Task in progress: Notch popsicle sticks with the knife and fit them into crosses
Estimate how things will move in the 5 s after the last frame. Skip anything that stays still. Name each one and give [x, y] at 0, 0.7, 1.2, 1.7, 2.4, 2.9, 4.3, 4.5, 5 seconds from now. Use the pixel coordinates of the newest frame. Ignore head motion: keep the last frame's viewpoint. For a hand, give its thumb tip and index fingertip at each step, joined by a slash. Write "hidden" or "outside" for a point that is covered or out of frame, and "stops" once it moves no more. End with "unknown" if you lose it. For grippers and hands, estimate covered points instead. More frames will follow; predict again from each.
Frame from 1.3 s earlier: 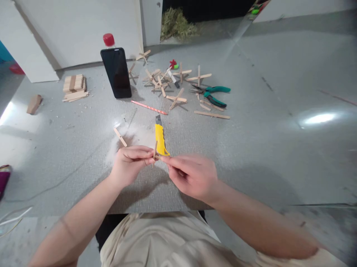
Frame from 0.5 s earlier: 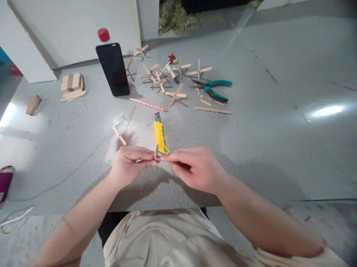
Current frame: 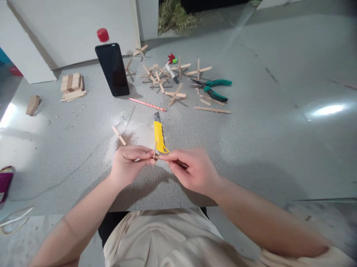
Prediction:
notched popsicle stick: [155, 153] [155, 155] [153, 148] [122, 129] [161, 160] [159, 159] [154, 144] [143, 137] [143, 145]
notched popsicle stick: [159, 156] [157, 159] [157, 155] [166, 146] [160, 151] [173, 156] [173, 132] [178, 132] [182, 137]
left hand: [159, 163]/[155, 158] [159, 164]/[155, 161] [156, 158]/[157, 148] [135, 141]/[136, 136] [147, 166]/[153, 174] [154, 163]/[148, 160] [145, 150]/[146, 149] [137, 144]/[137, 146] [137, 155]/[134, 154]
right hand: [170, 161]/[160, 162] [169, 160]/[160, 163] [163, 159]/[156, 157] [169, 149]/[164, 149] [164, 153]/[157, 149] [163, 164]/[163, 161] [175, 136]/[170, 135] [183, 130]/[179, 131] [163, 145]/[161, 135]

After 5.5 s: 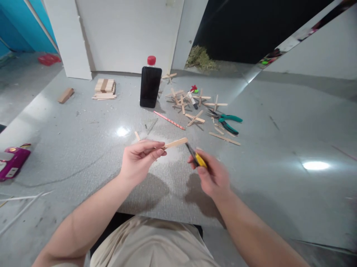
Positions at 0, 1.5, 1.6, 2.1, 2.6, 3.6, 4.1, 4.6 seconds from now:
yellow utility knife: [199, 159] [193, 170] [193, 170] [193, 170] [194, 170] [200, 167] [245, 188] [239, 197]
notched popsicle stick: [170, 145] [189, 172] [189, 173] [191, 173] [189, 171] [163, 146] [166, 145] [176, 153]
left hand: [165, 152]/[163, 146] [181, 168]/[180, 166] [180, 169]/[181, 167] [182, 168]/[183, 169] [179, 166]/[180, 167] [166, 152]/[165, 149] [170, 155]/[169, 150] [177, 165]/[184, 146]
right hand: [198, 166]/[191, 154] [188, 178]/[182, 161] [188, 178]/[185, 167] [189, 180]/[189, 173] [191, 179]/[189, 171] [209, 168]/[205, 161] [234, 190]/[209, 161] [212, 184]/[211, 167]

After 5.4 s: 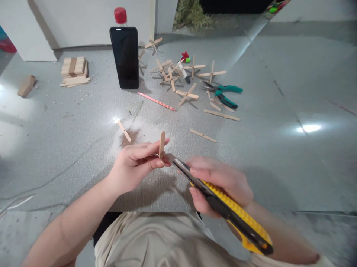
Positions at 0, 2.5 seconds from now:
yellow utility knife: [223, 204] [232, 188]
left hand: [164, 165]/[171, 141] [156, 154]/[166, 151]
right hand: [193, 183]/[189, 169] [193, 173]/[194, 158]

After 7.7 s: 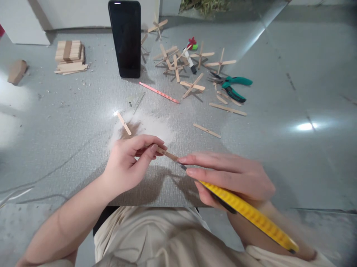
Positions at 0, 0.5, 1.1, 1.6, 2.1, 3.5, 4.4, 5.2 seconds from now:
yellow utility knife: hidden [235, 204] [229, 204] [224, 206] [198, 206] [222, 202] [223, 203] [213, 199]
notched popsicle stick: [166, 154] [166, 156] [166, 157] [166, 156] [164, 151] [171, 157] [165, 151] [159, 145]
left hand: [156, 148]/[164, 148] [155, 150]/[165, 148] [155, 152]/[164, 147] [155, 152]/[164, 147] [155, 151]/[164, 149] [163, 159]/[172, 152] [155, 150]/[163, 140] [153, 141]/[153, 132]

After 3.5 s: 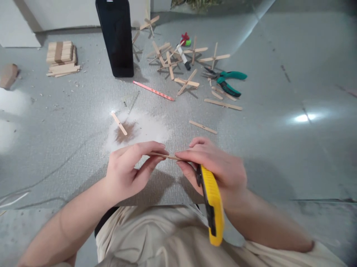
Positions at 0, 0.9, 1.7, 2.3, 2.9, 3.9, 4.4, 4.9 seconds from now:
yellow utility knife: [210, 200] [209, 201] hidden hidden [145, 178] hidden hidden hidden
notched popsicle stick: [166, 156] [161, 151] [154, 146] [92, 106] [125, 123] [140, 148] stops
left hand: [157, 159]/[165, 151] [150, 150]/[158, 139] [147, 141]/[147, 132] [99, 115]/[104, 113] [129, 126]/[127, 119] [118, 127]/[113, 116] [120, 127]/[115, 117] [120, 130]/[115, 121]
right hand: [179, 161]/[174, 159] [181, 159]/[175, 159] [177, 153]/[170, 153] [167, 136]/[168, 129] [151, 126]/[146, 120] [148, 138]/[140, 131] [197, 123]/[200, 116] [195, 124]/[197, 117]

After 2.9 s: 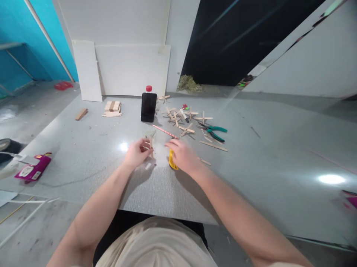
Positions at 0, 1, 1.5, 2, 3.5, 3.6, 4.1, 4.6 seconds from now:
yellow utility knife: [172, 158] [190, 156] stops
notched popsicle stick: [151, 146] [158, 165] stops
notched popsicle stick: [204, 162] [204, 162] [204, 162] [200, 157] [181, 150] [181, 150] [178, 155] [174, 157]
notched popsicle stick: [142, 148] [142, 148] [141, 149] [142, 152] [151, 150] [157, 150] [157, 152] [158, 157]
left hand: [152, 149]/[151, 145] [143, 149]/[141, 141] [145, 149]/[142, 143] [144, 151]/[142, 145] [151, 145]/[151, 141] [150, 144]/[151, 141] [159, 153]/[159, 150] [161, 158]/[161, 154]
right hand: [167, 152]/[164, 147] [164, 159]/[159, 154] [200, 156]/[202, 152] [198, 157]/[200, 153] [175, 156]/[173, 149] [175, 156]/[173, 150] [175, 156]/[174, 154] [169, 158]/[170, 157]

